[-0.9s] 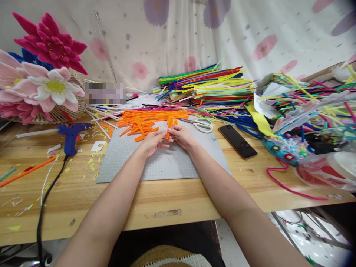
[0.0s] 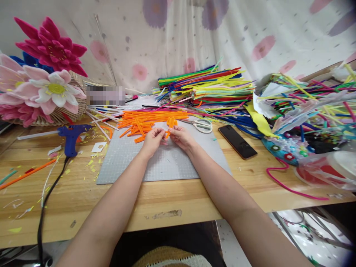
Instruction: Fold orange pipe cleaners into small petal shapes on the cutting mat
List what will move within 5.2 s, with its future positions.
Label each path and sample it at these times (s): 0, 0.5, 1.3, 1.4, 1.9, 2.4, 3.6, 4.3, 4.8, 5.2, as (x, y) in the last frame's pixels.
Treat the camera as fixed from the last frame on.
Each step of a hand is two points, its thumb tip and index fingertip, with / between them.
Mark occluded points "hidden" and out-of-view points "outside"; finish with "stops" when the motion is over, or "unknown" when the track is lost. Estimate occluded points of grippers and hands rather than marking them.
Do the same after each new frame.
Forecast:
right hand: (167, 129)/(173, 133) (167, 125)/(174, 131) (166, 126)/(173, 131) (166, 128)/(173, 131) (164, 129)/(172, 133) (165, 129)/(173, 132) (163, 127)/(168, 131) (162, 133)/(165, 133) (164, 129)/(167, 133) (162, 131)/(168, 135)

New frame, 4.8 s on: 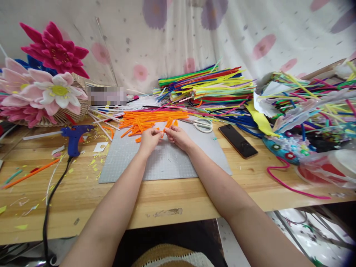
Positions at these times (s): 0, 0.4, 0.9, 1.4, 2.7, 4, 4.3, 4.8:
orange pipe cleaner petal: (169, 127) (170, 129) (169, 133) (169, 133) (169, 135) (168, 130) (168, 130) (166, 140)
left hand: (163, 134)/(162, 135) (164, 135)/(164, 135) (166, 139)/(165, 139) (169, 140)/(168, 141) (168, 141)/(168, 143) (172, 139)/(169, 140) (173, 138)/(169, 140) (164, 131)/(160, 131)
right hand: (164, 129)/(168, 133) (163, 131)/(169, 135) (166, 136)/(168, 138) (165, 136)/(169, 137) (166, 138)/(169, 137) (166, 130)/(170, 133) (166, 131)/(171, 133) (162, 138)/(166, 141)

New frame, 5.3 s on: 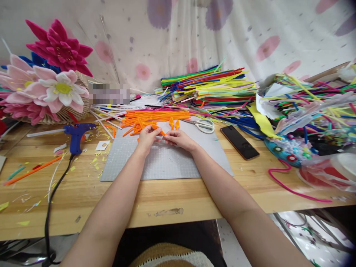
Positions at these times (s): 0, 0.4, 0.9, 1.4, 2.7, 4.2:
orange pipe cleaner petal: (160, 132) (159, 132) (161, 132) (161, 131) (174, 137) (175, 136)
left hand: (165, 128)/(160, 130) (166, 130)/(161, 131) (166, 132)/(164, 132) (166, 130)/(163, 131) (170, 137)/(169, 139) (174, 131)/(173, 139)
right hand: (163, 137)/(165, 141) (164, 138)/(164, 141) (164, 135)/(164, 139) (163, 135)/(162, 136) (169, 133)/(172, 135) (171, 130)/(175, 129)

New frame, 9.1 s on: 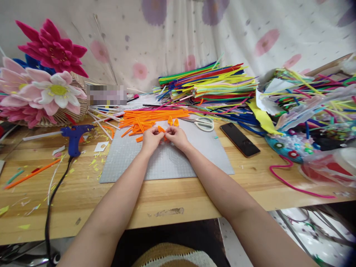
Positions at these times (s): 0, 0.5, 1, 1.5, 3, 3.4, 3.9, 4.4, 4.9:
left hand: (165, 133)/(164, 133) (164, 132)/(164, 133) (165, 131)/(164, 134) (163, 131)/(162, 133) (165, 124)/(166, 128) (162, 122)/(164, 125) (162, 124)/(163, 127) (165, 126)/(166, 131) (161, 124)/(165, 128)
right hand: (163, 134)/(165, 134) (164, 133)/(165, 135) (164, 133)/(165, 135) (164, 132)/(164, 134) (159, 134)/(161, 139) (159, 134)/(159, 138) (160, 136)/(160, 140) stops

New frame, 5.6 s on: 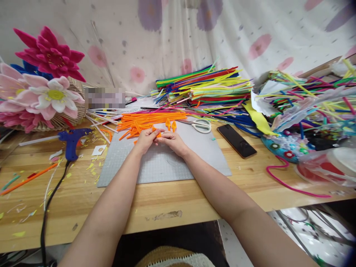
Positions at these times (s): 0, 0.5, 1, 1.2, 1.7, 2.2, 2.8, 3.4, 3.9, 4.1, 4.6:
orange pipe cleaner petal: (157, 133) (156, 134) (158, 134) (156, 135) (158, 137) (157, 133) (187, 118) (179, 125) stops
left hand: (162, 130)/(164, 133) (160, 129)/(163, 131) (165, 133)/(164, 136) (154, 125)/(154, 129) (157, 133)/(151, 136) (163, 133)/(160, 136) (159, 128)/(162, 129) (166, 131)/(165, 132) (168, 128)/(168, 130) (170, 129)/(168, 130) (171, 131)/(169, 132)
right hand: (156, 139)/(157, 144) (156, 140)/(156, 143) (157, 139)/(159, 144) (158, 140)/(160, 144) (161, 140)/(163, 145) (158, 139)/(159, 143) (184, 122)/(182, 125) (181, 127)/(180, 129) (181, 129)/(181, 131) stops

